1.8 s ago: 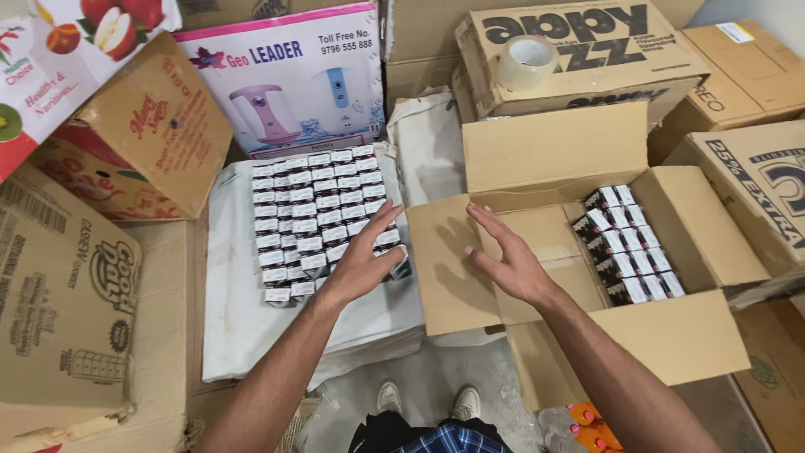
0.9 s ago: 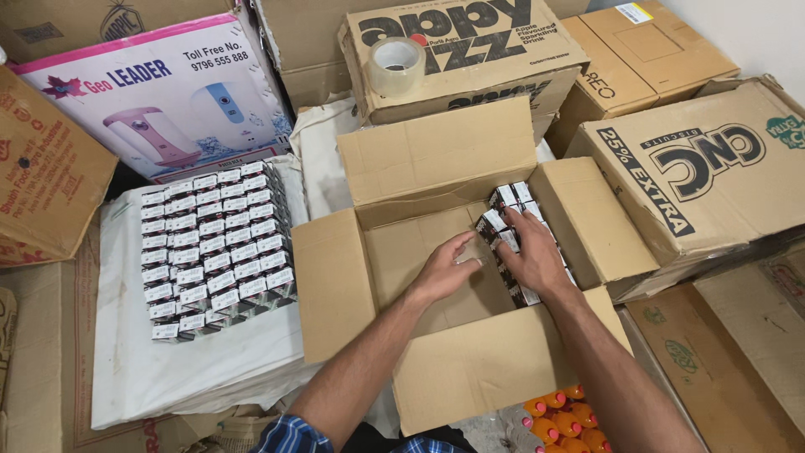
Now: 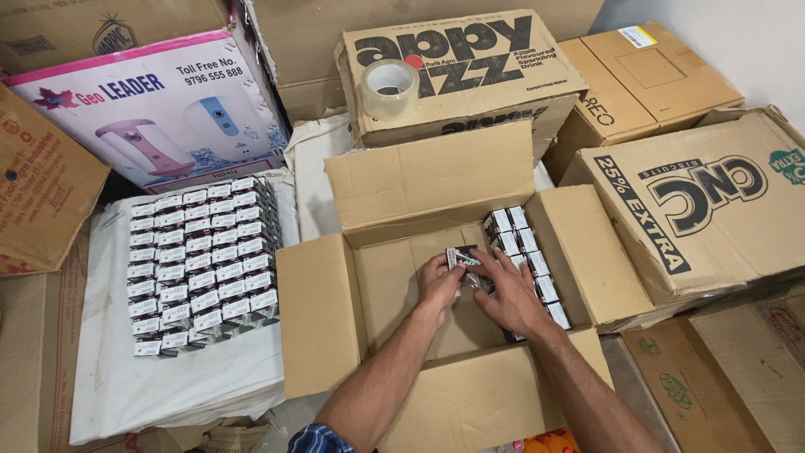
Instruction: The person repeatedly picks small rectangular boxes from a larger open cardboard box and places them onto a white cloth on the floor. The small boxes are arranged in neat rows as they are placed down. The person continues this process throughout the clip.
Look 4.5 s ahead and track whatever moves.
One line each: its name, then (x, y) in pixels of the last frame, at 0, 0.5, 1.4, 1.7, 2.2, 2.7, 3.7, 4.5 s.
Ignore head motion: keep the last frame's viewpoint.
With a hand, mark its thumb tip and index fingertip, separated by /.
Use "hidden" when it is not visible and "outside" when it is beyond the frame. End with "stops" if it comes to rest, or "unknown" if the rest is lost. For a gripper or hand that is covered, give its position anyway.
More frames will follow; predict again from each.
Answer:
small black juice carton with white top: (462, 257) (439, 250) (212, 305) (178, 326) (193, 331) stops
left hand: (461, 266)/(452, 260) (439, 263)/(433, 244) (155, 315)/(153, 296) (107, 347)/(114, 335) (121, 372)/(142, 352) (125, 367)/(139, 341) (156, 349)/(156, 287) (437, 319)/(443, 268)
right hand: (478, 294)/(470, 254) (437, 270)/(438, 235) (179, 335)/(182, 296) (138, 350)/(135, 318) (154, 351)/(148, 332) (165, 349)/(161, 331) (232, 344)/(242, 278) (483, 311)/(491, 258)

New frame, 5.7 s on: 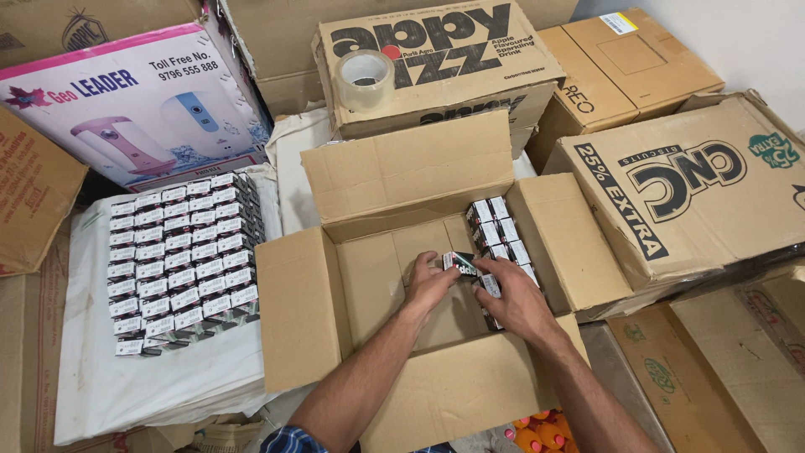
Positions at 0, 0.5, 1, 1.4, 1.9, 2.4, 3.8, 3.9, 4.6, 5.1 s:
small black juice carton with white top: (460, 263) (438, 266) (300, 273) (161, 265) (78, 215) (119, 212) (124, 221) stops
left hand: (457, 274)/(432, 255) (433, 270)/(428, 248) (282, 282)/(278, 256) (121, 274)/(122, 251) outside/(36, 205) (74, 215)/(92, 214) (247, 250)/(262, 203) (287, 256)/(302, 210) (453, 305)/(462, 264) (484, 303)/(470, 263)
right hand: (478, 291)/(476, 262) (454, 286)/(446, 255) (292, 291)/(288, 255) (145, 280)/(137, 250) (68, 218)/(61, 195) (106, 215)/(98, 200) (293, 254)/(303, 202) (332, 259)/(347, 209) (500, 310)/(503, 271) (501, 306)/(493, 274)

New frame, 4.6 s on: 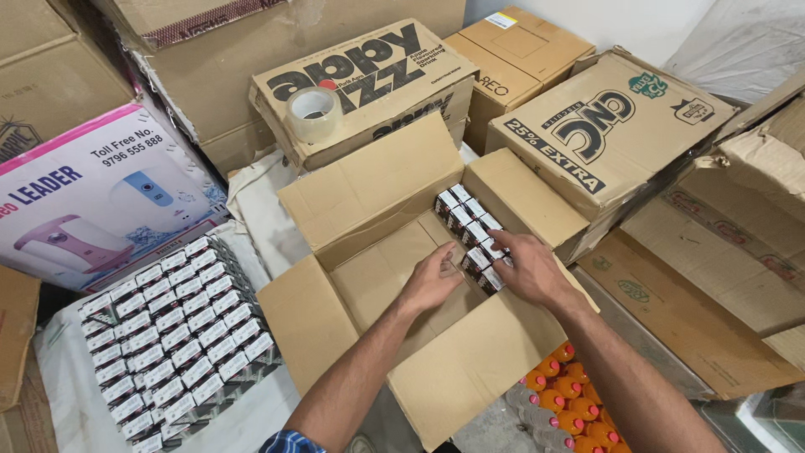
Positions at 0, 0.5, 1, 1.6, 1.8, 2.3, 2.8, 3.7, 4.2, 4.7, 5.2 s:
small black juice carton with white top: (477, 260) (476, 258) (464, 262) (395, 247) (344, 253) (183, 308) (85, 335) (95, 332) stops
left hand: (459, 278)/(453, 243) (482, 269)/(457, 243) (470, 269)/(445, 239) (386, 248)/(351, 215) (327, 260)/(289, 228) (136, 327)/(126, 309) outside/(18, 347) (4, 357)/(33, 342) (83, 354)/(79, 315) (246, 311)/(244, 258) (397, 288)/(397, 241)
right hand: (500, 267)/(490, 236) (498, 266)/(481, 243) (487, 263)/(471, 246) (401, 256)/(396, 227) (348, 263)/(337, 236) (170, 323)/(157, 298) (77, 344)/(58, 321) (76, 339)/(58, 321) (144, 332)/(135, 285) (306, 284)/(300, 237) (460, 265)/(450, 226)

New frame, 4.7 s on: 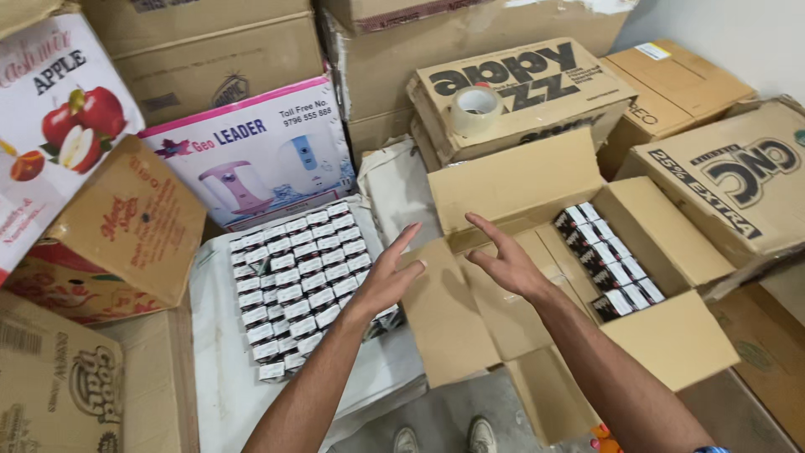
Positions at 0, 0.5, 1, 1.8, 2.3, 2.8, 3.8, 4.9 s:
small black juice carton with white top: (615, 303) (617, 302) (620, 301) (615, 304) (592, 281) (482, 248) (245, 273) (236, 272)
left hand: (422, 267)/(420, 222) (556, 281)/(556, 239) (621, 296)/(614, 276) (618, 312)/(622, 287) (588, 289)/(583, 268) (472, 258)/(473, 231) (238, 286)/(230, 273) (241, 277)/(236, 255)
right hand: (472, 258)/(467, 215) (620, 274)/(611, 236) (651, 294)/(636, 290) (648, 292)/(630, 292) (628, 285)/(613, 271) (501, 264)/(501, 239) (260, 277)/(246, 259) (278, 281)/(272, 247)

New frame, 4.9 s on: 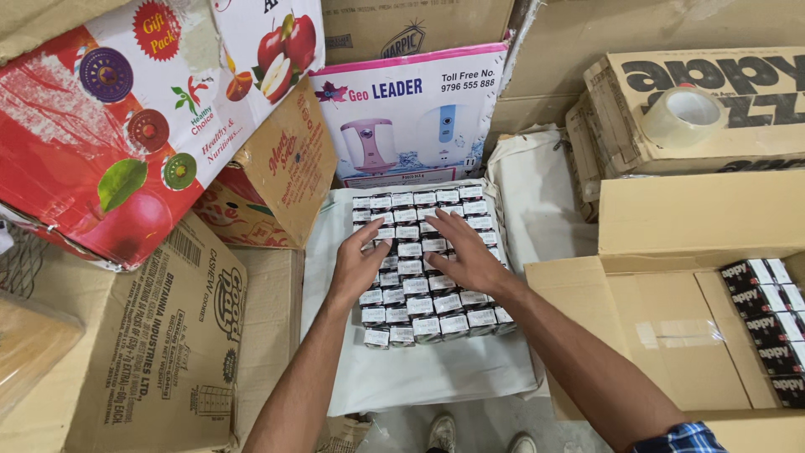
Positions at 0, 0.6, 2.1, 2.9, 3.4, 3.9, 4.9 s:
small black juice carton with white top: (792, 391) (792, 391) hidden (772, 389) (775, 373) (715, 309) (444, 256)
left hand: (391, 242)/(386, 216) (520, 293)/(520, 252) outside outside/(791, 392) outside/(799, 368) (764, 323)/(731, 286) (440, 265)/(430, 242)
right hand: (426, 255)/(423, 218) (581, 306)/(574, 257) outside outside outside (779, 341)/(772, 294) (459, 275)/(454, 244)

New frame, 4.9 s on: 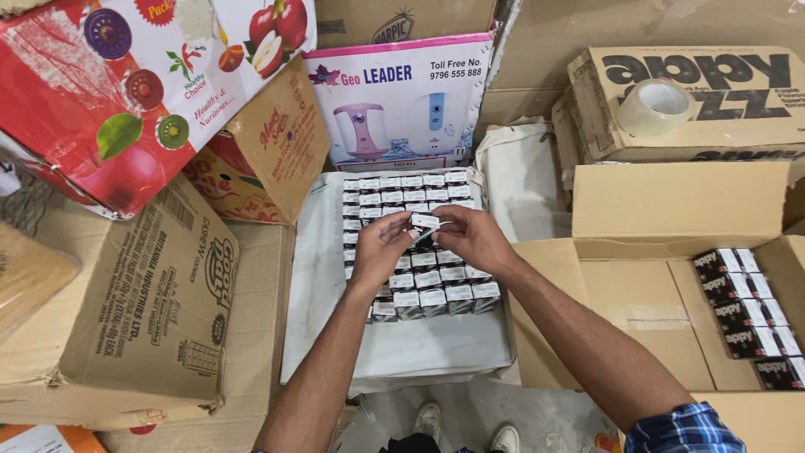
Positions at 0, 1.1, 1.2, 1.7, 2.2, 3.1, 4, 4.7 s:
small black juice carton with white top: (424, 228) (368, 232) (368, 230) (377, 231) (377, 231) hidden hidden hidden
small black juice carton with white top: (758, 341) (758, 341) (758, 341) (758, 341) (758, 341) (758, 341) (751, 338) (723, 327)
left hand: (418, 232)/(410, 211) (349, 222)/(356, 226) (353, 231)/(356, 224) (382, 254)/(373, 212) (495, 274)/(507, 213) (760, 331)/(776, 288) (765, 353)/(754, 345) (756, 347)/(746, 327)
right hand: (434, 241)/(431, 213) (384, 238)/(375, 226) (386, 238)/(376, 224) (428, 244)/(426, 208) (570, 269)/(570, 222) outside outside outside

